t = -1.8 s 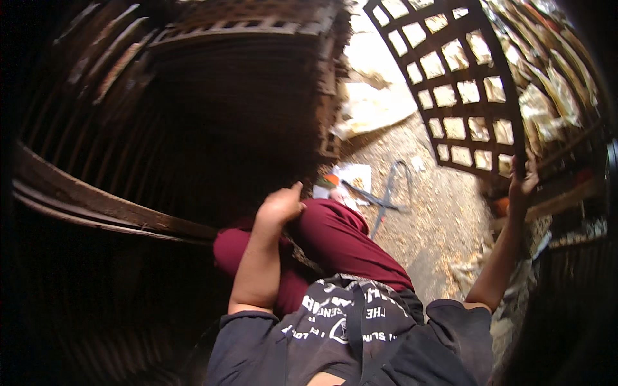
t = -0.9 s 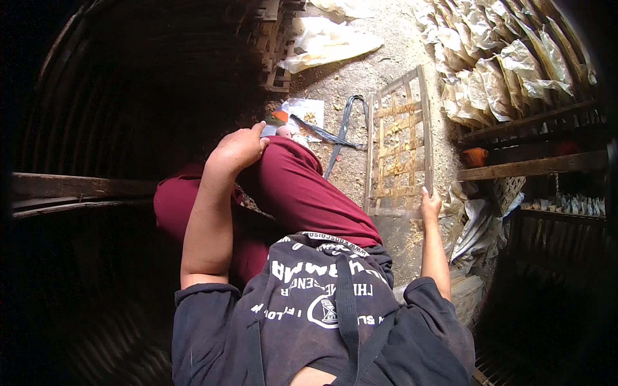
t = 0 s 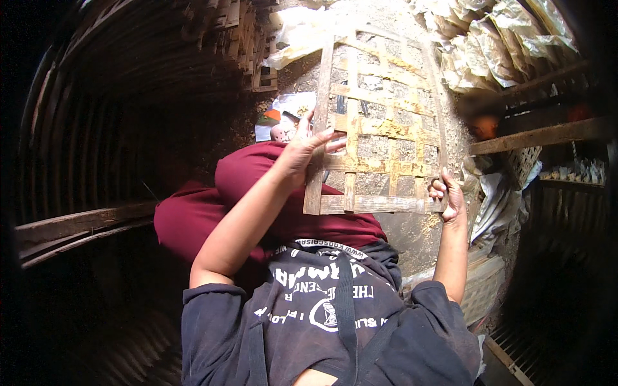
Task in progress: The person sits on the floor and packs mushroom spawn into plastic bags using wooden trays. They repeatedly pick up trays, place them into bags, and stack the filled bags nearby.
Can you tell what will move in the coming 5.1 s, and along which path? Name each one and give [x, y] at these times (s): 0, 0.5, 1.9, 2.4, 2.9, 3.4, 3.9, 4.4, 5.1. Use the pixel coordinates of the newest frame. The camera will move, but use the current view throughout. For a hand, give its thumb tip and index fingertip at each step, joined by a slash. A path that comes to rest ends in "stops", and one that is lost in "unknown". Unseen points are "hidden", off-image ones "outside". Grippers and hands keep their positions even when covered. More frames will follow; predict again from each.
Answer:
wooden lattice tray: [381, 124] [362, 145] [356, 146] stops
left hand: [329, 129]/[327, 114] [339, 156]/[334, 142] stops
right hand: [445, 170]/[442, 175] [370, 161]/[371, 145] [361, 166]/[373, 164] [360, 166]/[371, 161] [363, 165]/[370, 160] [364, 162]/[363, 157] [366, 161]/[366, 154] [376, 152]/[374, 150] [385, 154]/[384, 148]

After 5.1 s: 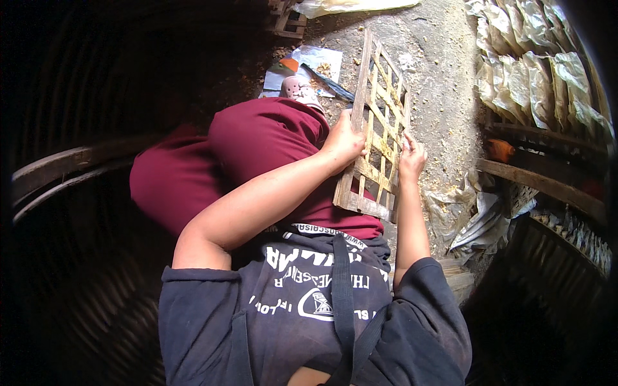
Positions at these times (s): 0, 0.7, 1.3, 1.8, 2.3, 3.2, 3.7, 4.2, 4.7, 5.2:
right hand: [403, 142]/[403, 136] [390, 147]/[389, 141] [408, 142]/[412, 136] [389, 138]/[394, 126] [395, 138]/[395, 134] [384, 117]/[389, 112] [386, 120]/[390, 112] [399, 118]/[397, 110] [387, 112]/[387, 112] [393, 115]/[394, 116]

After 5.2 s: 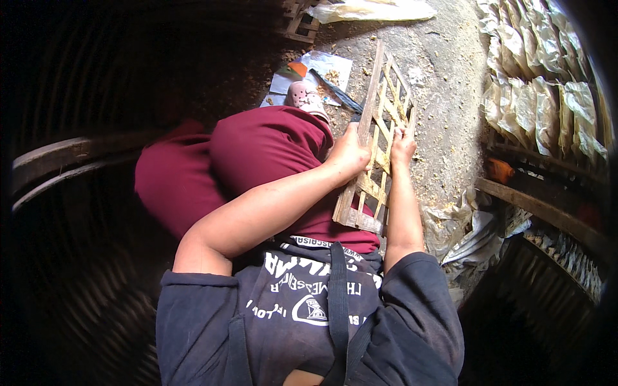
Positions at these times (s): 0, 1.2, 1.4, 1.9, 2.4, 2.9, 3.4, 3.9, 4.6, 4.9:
right hand: [397, 129]/[398, 130] [392, 120]/[393, 111] [391, 119]/[394, 116] [391, 121]/[395, 116] [403, 122]/[408, 117] [401, 123]/[401, 116] [401, 121]/[401, 119] [401, 126]/[404, 125] [392, 126]/[394, 115] [393, 128]/[393, 113]

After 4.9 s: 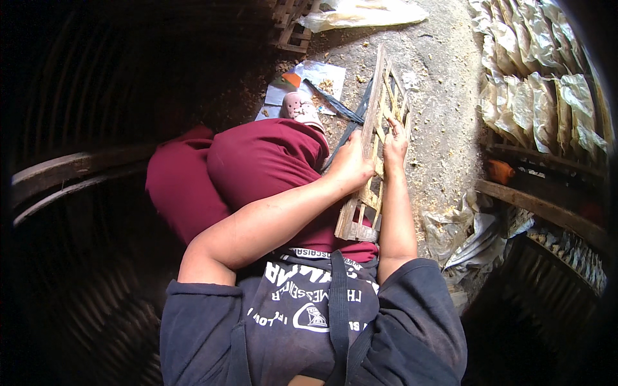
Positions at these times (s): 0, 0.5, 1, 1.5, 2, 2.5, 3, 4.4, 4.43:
wooden lattice tray: [380, 144] [383, 146] [387, 147] [458, 132] [462, 184] [413, 133] [124, 115] [166, 141] [166, 141]
left hand: [364, 158]/[359, 134] [362, 159]/[357, 134] [373, 152]/[367, 128] [427, 140]/[410, 110] [417, 193]/[407, 167] [239, 143]/[260, 110] [54, 173]/[52, 164] [93, 103]/[94, 91] [96, 100]/[97, 88]
right hand: [390, 135]/[389, 121] [392, 139]/[393, 130] [410, 153]/[407, 150] [508, 232]/[496, 201] [477, 212]/[493, 191] [537, 149]/[514, 103] [255, 39]/[248, 12] [314, 150]/[312, 152] [312, 146]/[309, 148]

